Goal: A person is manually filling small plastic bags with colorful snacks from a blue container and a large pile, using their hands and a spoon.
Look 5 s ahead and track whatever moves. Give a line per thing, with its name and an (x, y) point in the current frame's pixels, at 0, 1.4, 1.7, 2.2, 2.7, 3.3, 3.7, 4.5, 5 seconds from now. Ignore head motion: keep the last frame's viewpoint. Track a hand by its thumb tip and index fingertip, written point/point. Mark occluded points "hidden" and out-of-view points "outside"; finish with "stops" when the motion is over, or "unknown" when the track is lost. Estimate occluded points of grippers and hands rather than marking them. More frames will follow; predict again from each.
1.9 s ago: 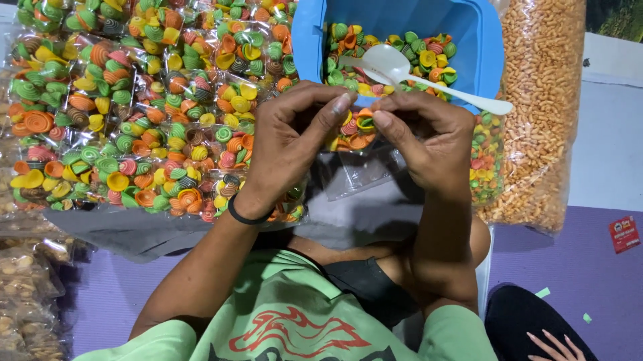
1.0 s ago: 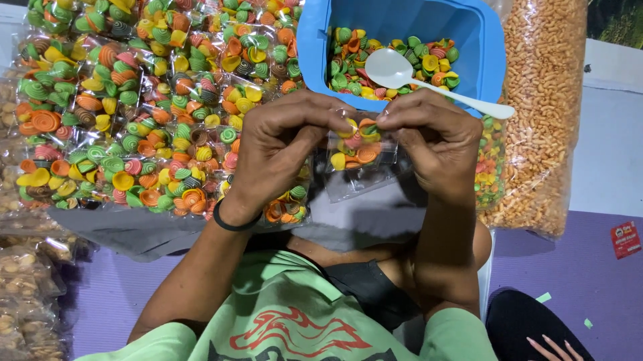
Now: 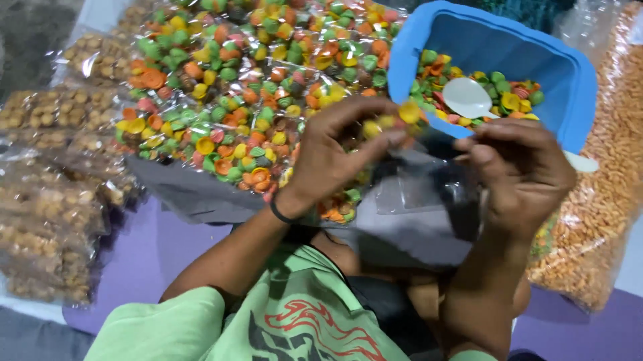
small clear plastic bag: (418, 191) (418, 191) (442, 184) (446, 183) (483, 174) (527, 187) (504, 182) (443, 142) (426, 137)
left hand: (396, 136)/(398, 112) (344, 125)/(344, 111) (390, 168)/(395, 150) (402, 180)/(407, 166) (437, 200)/(456, 158) (492, 221)/(509, 132) (469, 200)/(472, 195) (426, 142)/(426, 140) (413, 131)/(405, 138)
right hand: (478, 147)/(499, 133) (466, 180)/(488, 177) (474, 181)/(504, 198) (488, 185)/(489, 180) (495, 175)/(504, 169) (534, 204)/(525, 198) (523, 184)/(521, 168) (563, 131)/(586, 124) (590, 131)/(590, 123)

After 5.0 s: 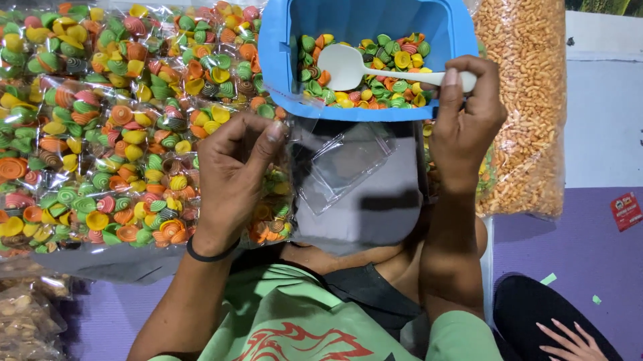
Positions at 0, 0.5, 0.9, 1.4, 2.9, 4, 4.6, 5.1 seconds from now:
small clear plastic bag: (291, 135) (295, 121) (294, 122) (306, 139) (329, 142) (331, 146) (327, 144) (321, 149)
white plastic spoon: (387, 74) (383, 80) (392, 77) (430, 70) (419, 68) (395, 82) (391, 76) (395, 91)
left hand: (282, 132)/(282, 140) (280, 130)/(270, 105) (280, 129)/(273, 105) (297, 132)/(292, 109) (318, 134)/(331, 107) (317, 138)/(317, 97) (313, 116)/(317, 102) (313, 115)/(322, 105)
right hand: (452, 73)/(450, 64) (452, 72)/(451, 61) (470, 71)/(469, 58) (531, 67)/(531, 58) (514, 71)/(515, 62) (494, 80)/(496, 71) (482, 73)/(483, 66) (487, 80)/(481, 68)

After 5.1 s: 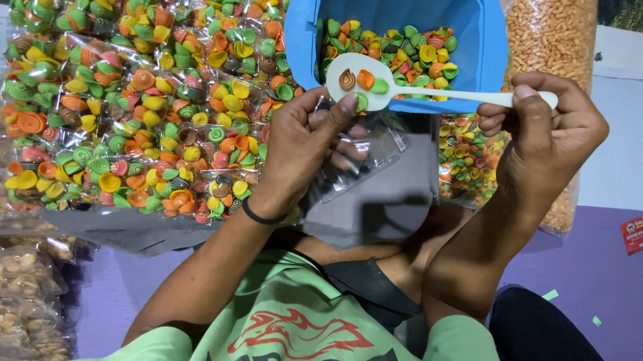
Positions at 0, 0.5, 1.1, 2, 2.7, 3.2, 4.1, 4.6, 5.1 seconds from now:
small clear plastic bag: (348, 142) (350, 134) (342, 112) (356, 154) (358, 159) (354, 151) (323, 114) (316, 114) (331, 124)
white plastic spoon: (427, 91) (440, 71) (445, 54) (478, 143) (435, 130) (418, 131) (418, 39) (402, 63) (436, 69)
small green snack piece: (358, 153) (358, 153) (358, 153) (358, 153) (358, 151) (358, 143) (355, 45) hidden hidden
left hand: (349, 107)/(353, 98) (330, 95)/(353, 91) (344, 91)/(348, 69) (359, 177)/(365, 162) (361, 176)/(362, 164) (371, 180)/(374, 174) (317, 121)/(321, 96) (317, 117)/(325, 98) (333, 129)/(335, 97)
right hand: (527, 90)/(521, 77) (534, 76)/(529, 67) (521, 71)/(527, 61) (593, 151)/(587, 126) (498, 103)/(495, 97) (481, 104)/(477, 96) (478, 41)/(483, 35) (470, 50)/(467, 48) (531, 49)/(514, 54)

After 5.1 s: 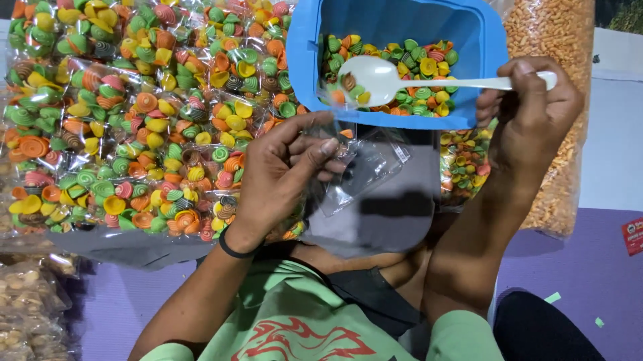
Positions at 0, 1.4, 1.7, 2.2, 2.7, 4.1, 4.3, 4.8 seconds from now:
small clear plastic bag: (330, 142) (352, 165) (351, 165) (348, 166) (344, 169) (342, 163) (340, 162) (348, 51)
white plastic spoon: (432, 83) (469, 102) (467, 106) (460, 107) (451, 114) (452, 106) (458, 100) (493, 60)
left hand: (332, 148)/(333, 116) (350, 166)/(360, 129) (347, 164)/(358, 131) (345, 166)/(354, 135) (349, 169)/(356, 136) (347, 162)/(345, 119) (338, 147)/(347, 116) (337, 24)/(340, 26)
right hand: (525, 64)/(508, 69) (595, 94)/(574, 97) (591, 97)/(573, 98) (578, 98)/(560, 99) (569, 101)/(551, 102) (574, 112)/(556, 101) (589, 114)/(569, 100) (602, 78)/(586, 74)

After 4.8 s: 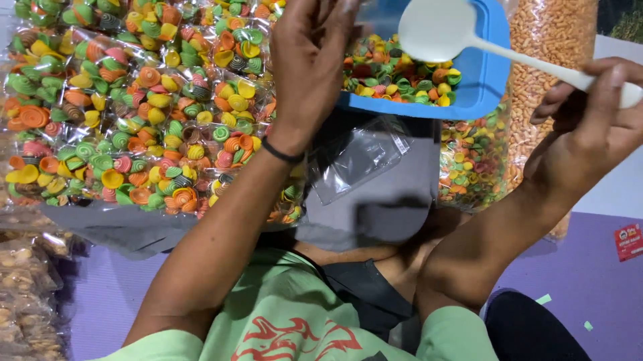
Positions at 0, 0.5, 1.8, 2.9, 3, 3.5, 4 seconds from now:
small clear plastic bag: (360, 35) (354, 56) (332, 140) (337, 158) (335, 155) (321, 130) (323, 137)
white plastic spoon: (504, 52) (435, 63) (462, 70) (464, 105) (466, 102) (485, 70) (437, 80)
left hand: (350, 6)/(352, 9) outside (344, 161)/(332, 96) (352, 166)/(344, 112) (350, 158)/(348, 115) (307, 127)/(317, 124) (313, 128)/(317, 91)
right hand: (616, 73)/(599, 69) (495, 57)/(482, 62) (567, 63)/(558, 66) (593, 103)/(567, 99) (595, 108)/(572, 98) (569, 74)/(551, 76) (505, 64)/(493, 70)

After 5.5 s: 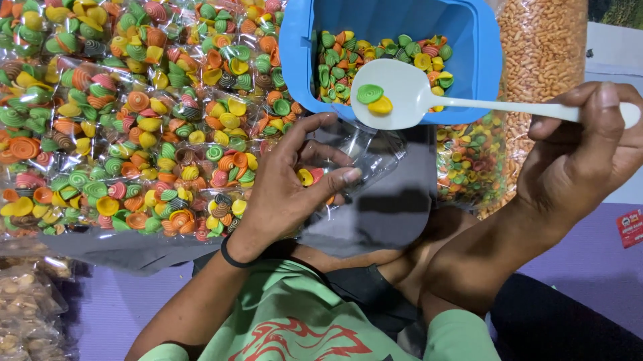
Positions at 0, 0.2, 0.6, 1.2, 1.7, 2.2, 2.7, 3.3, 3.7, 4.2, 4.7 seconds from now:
small clear plastic bag: (332, 165) (333, 165) (323, 147) (305, 136) (311, 143) (331, 152) (332, 158) (329, 154) (314, 150) (301, 137) (318, 140)
white plastic spoon: (477, 104) (470, 102) (481, 66) (407, 80) (440, 76) (480, 80) (466, 97) (490, 69) (440, 70) (402, 82) (438, 69)
left hand: (353, 177)/(336, 117) (353, 183)/(342, 118) (347, 179)/(327, 108) (338, 167)/(307, 96) (339, 170)/(308, 92) (355, 181)/(336, 107) (360, 186)/(339, 105) (342, 158)/(342, 127) (294, 129)/(316, 111) (326, 152)/(308, 107) (332, 158)/(318, 96)
right hand: (612, 96)/(603, 95) (598, 97)/(580, 95) (589, 81)/(568, 80) (460, 65)/(450, 73) (524, 61)/(512, 66) (598, 77)/(584, 76) (595, 99)/(579, 97) (615, 98)/(598, 89) (506, 62)/(497, 66) (476, 60)/(466, 67) (524, 54)/(507, 61)

